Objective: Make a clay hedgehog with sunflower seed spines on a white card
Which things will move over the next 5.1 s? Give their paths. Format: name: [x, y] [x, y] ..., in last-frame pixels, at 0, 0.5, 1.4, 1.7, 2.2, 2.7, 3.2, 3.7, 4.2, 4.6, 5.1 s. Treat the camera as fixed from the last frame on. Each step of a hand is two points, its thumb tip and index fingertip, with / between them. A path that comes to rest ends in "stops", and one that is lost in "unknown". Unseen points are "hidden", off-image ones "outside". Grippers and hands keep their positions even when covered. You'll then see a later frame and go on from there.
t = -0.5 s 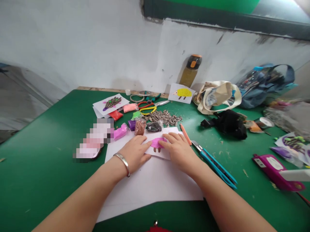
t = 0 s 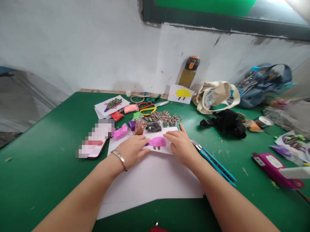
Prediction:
bag of black clay: [154, 127] [154, 127] [156, 127] [154, 125] [147, 128] stops
left hand: [150, 149]/[150, 145] [142, 135]/[143, 135] [155, 133]/[155, 125] [154, 130]/[153, 128] [147, 136]/[151, 133] [144, 143]/[152, 140] [142, 144]/[151, 140] [143, 144]/[152, 140] [142, 145]/[153, 140] [143, 143]/[152, 138] [144, 142]/[150, 139]
right hand: [175, 143]/[162, 138] [172, 145]/[164, 145] [168, 145]/[164, 147] [168, 144]/[164, 146] [169, 144]/[163, 146] [171, 144]/[163, 144] [171, 144]/[163, 144] [171, 144]/[163, 142] [165, 144]/[155, 140] [170, 141]/[160, 137] [173, 124]/[170, 126]

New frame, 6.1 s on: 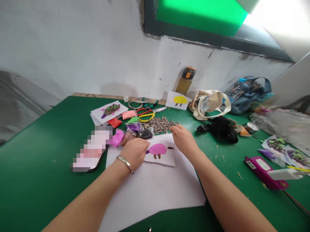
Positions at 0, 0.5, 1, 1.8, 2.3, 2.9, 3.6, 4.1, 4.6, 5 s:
small bunch of sunflower seeds: [170, 129] [167, 136] [155, 147] [153, 147] [149, 149] [149, 149] [149, 149] [152, 146] [153, 145] [161, 138]
left hand: [146, 148]/[150, 148] [149, 146]/[152, 144] [155, 149]/[158, 154] [148, 143]/[149, 146] [148, 143]/[149, 147] [148, 143]/[150, 147] [148, 144]/[150, 146] [147, 144]/[150, 146] [150, 147]/[153, 151] [149, 146]/[150, 150]
right hand: [174, 133]/[169, 133] [168, 137]/[167, 138] [158, 148]/[153, 149] [158, 148]/[155, 154] [152, 149]/[150, 152] [152, 149]/[150, 152] [151, 149]/[150, 154] [156, 148]/[151, 148] [156, 148]/[152, 146] [164, 139]/[160, 139]

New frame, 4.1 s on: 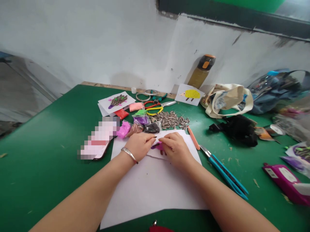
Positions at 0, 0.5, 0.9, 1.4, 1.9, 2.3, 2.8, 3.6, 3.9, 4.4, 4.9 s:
small bunch of sunflower seeds: [159, 140] [160, 140] [169, 134] [159, 144] stops
left hand: [154, 138]/[157, 140] [157, 142]/[160, 147] [156, 141]/[157, 145] [155, 142]/[155, 145] [154, 143]/[155, 146] [154, 143]/[156, 144] [155, 147]/[156, 151] [155, 148]/[155, 151] [156, 151]/[154, 153] [157, 153]/[154, 154] [157, 154]/[155, 151]
right hand: [163, 143]/[158, 143] [163, 143]/[159, 141] [172, 135]/[169, 135] [164, 145]/[159, 148] [160, 146]/[157, 149] [160, 146]/[157, 147] [159, 146]/[157, 149] [163, 143]/[163, 151] [161, 144]/[162, 151] [161, 144]/[163, 151] [165, 141]/[165, 147]

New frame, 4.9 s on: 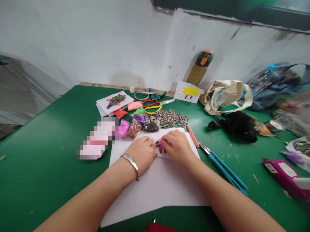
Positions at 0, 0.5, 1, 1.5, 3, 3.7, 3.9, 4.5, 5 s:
single dark sunflower seed: hidden [177, 143] [176, 143] [161, 138] stops
right hand: [164, 140]/[164, 145] [181, 138]/[177, 143] [178, 142]/[176, 146] [167, 136]/[162, 137] [162, 138]/[161, 146] [170, 131]/[165, 132] [169, 127]/[165, 129] [164, 125]/[162, 126] [171, 126]/[166, 127]

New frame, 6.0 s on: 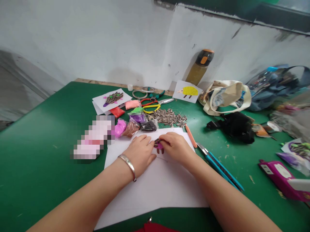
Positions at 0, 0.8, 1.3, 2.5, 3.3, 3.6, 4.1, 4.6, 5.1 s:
right hand: [163, 141]/[161, 148] [164, 140]/[162, 143] [161, 142]/[161, 148] [160, 140]/[157, 144] [164, 139]/[159, 140] [160, 145]/[160, 150] [158, 144]/[155, 148] [157, 142]/[157, 148] [158, 141]/[157, 146]

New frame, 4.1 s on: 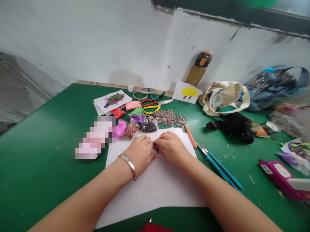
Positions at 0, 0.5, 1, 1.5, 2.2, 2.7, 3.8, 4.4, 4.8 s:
left hand: [155, 153]/[154, 149] [155, 153]/[155, 148] [155, 150]/[152, 149] [152, 148]/[149, 150] [153, 149]/[150, 150] [153, 149]/[149, 152] [155, 144]/[153, 149] stops

